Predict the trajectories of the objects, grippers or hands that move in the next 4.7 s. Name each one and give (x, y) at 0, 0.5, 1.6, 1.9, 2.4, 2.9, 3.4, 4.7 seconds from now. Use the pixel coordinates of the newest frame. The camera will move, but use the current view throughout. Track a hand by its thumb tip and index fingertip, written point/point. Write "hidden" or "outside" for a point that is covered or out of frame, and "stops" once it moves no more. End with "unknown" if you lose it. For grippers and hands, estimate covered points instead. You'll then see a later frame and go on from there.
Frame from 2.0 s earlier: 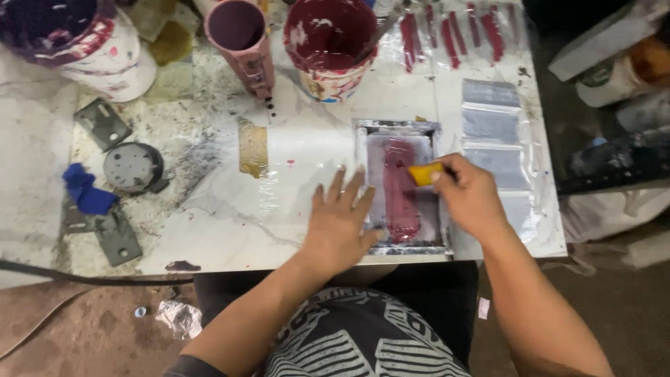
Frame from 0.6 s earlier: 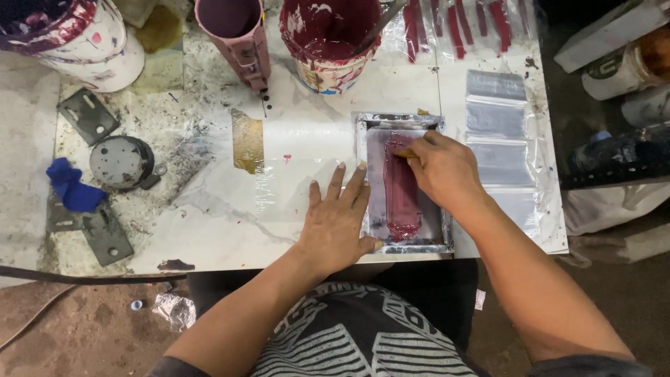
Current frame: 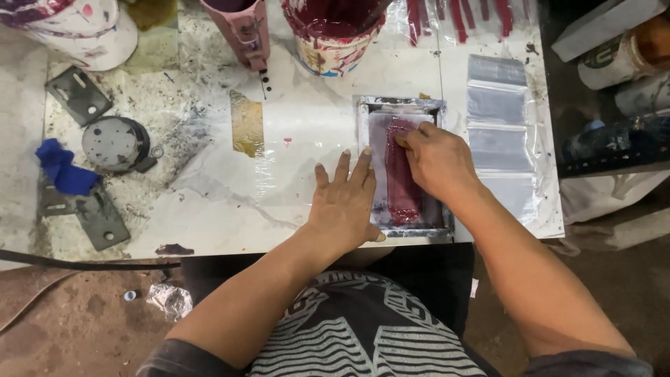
small yellow squeegee: (406, 140) (405, 138) (402, 152) (408, 142) (405, 143) (401, 141) (404, 124) (405, 189)
right hand: (410, 147)/(414, 153) (410, 145)/(415, 148) (409, 156)/(411, 158) (411, 144)/(416, 135) (409, 143)/(408, 132) (403, 148)/(405, 144) (407, 132)/(410, 126) (412, 192)/(411, 192)

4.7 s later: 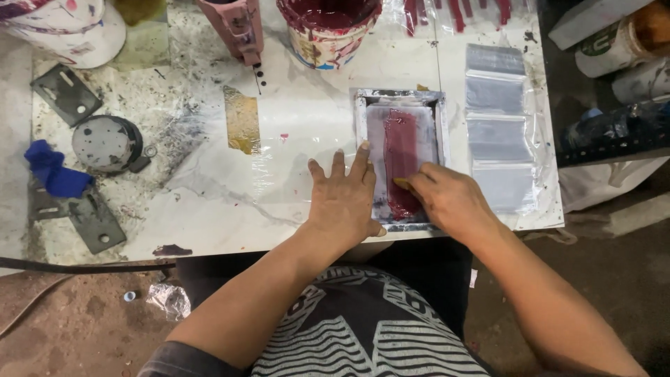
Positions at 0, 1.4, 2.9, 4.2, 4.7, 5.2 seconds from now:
small yellow squeegee: (405, 183) (409, 121) (407, 134) (411, 142) (406, 143) (409, 196)
right hand: (412, 186)/(411, 186) (415, 125)/(413, 115) (407, 139)/(408, 130) (416, 146)/(416, 137) (409, 148)/(411, 147) (415, 199)/(412, 198)

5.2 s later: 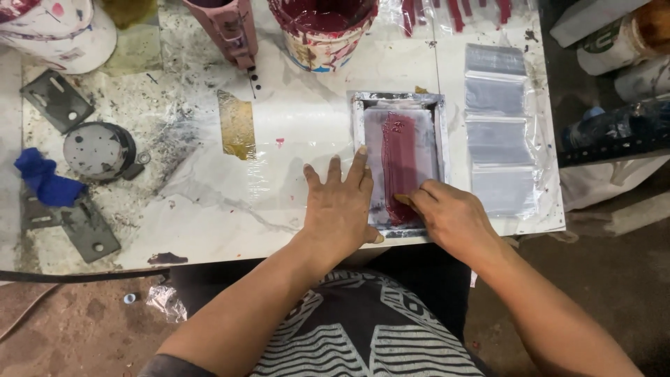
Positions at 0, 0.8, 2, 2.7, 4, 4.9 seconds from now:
small yellow squeegee: (406, 199) (401, 138) (405, 203) (425, 166) (405, 205) (408, 211)
left hand: (376, 237)/(367, 174) (377, 237)/(367, 172) (376, 236)/(366, 173) (348, 188)/(363, 176) (364, 229)/(365, 174) (364, 229)/(365, 173)
right hand: (412, 202)/(409, 201) (403, 145)/(407, 142) (418, 211)/(412, 206) (432, 170)/(432, 160) (410, 210)/(407, 207) (415, 229)/(416, 224)

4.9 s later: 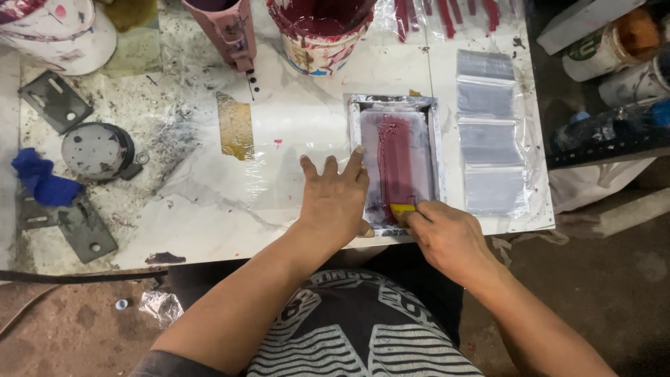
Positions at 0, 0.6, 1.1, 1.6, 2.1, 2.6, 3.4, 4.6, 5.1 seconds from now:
small yellow squeegee: (403, 212) (402, 219) (406, 222) (406, 222) (406, 222) (400, 222) (341, 238) stops
small screen-printing frame with red ink: (396, 165) (396, 165) (396, 165) (396, 165) (396, 165) (393, 166) (334, 171) stops
left hand: (361, 229)/(361, 174) (362, 230)/(362, 175) (368, 180)/(361, 162) (370, 170)/(348, 163) (373, 171)/(350, 165) (356, 170)/(344, 169) (297, 184)/(281, 177) (286, 183)/(276, 180) (285, 183)/(274, 182)
right hand: (410, 229)/(411, 224) (404, 236)/(407, 229) (463, 204)/(463, 194) (458, 203)/(451, 189) (468, 206)/(449, 191) (463, 206)/(445, 193) (466, 206)/(446, 194) (436, 220)/(430, 202) (409, 244)/(407, 222)

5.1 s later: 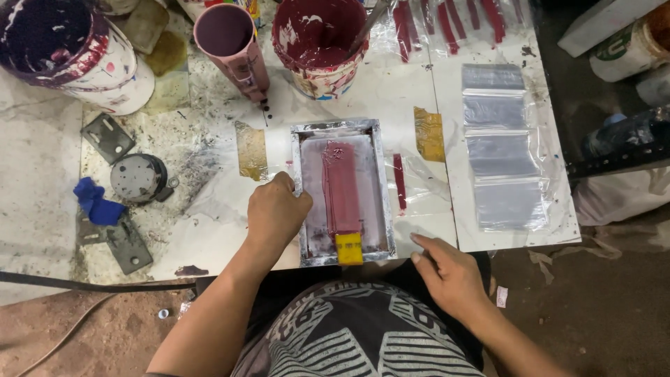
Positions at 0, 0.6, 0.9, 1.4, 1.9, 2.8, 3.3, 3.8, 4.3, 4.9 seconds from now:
small yellow squeegee: (349, 248) (355, 248) (356, 246) (358, 244) stops
left hand: (297, 200)/(287, 199) (307, 197)/(296, 199) (307, 194)/(297, 196) (309, 191)/(298, 194) (309, 194)/(298, 195) stops
right hand: (416, 257)/(414, 236) (405, 258)/(402, 247) (406, 256)/(403, 244) stops

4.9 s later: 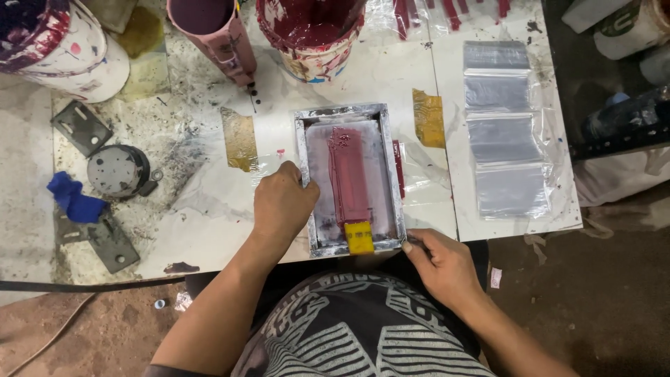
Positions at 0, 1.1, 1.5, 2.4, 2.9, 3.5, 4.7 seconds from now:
small yellow squeegee: (359, 238) (359, 238) (358, 239) (354, 237) (362, 184) (344, 152) (345, 159)
left hand: (307, 186)/(296, 188) (312, 188)/(298, 185) (318, 191)/(293, 175) (326, 246)/(301, 174) (325, 257)/(302, 177) stops
right hand: (408, 246)/(405, 232) (404, 233)/(407, 241) (404, 237)/(412, 230) (357, 256)/(354, 242) (372, 186)/(371, 175) (356, 158)/(359, 154) (356, 166)/(353, 159)

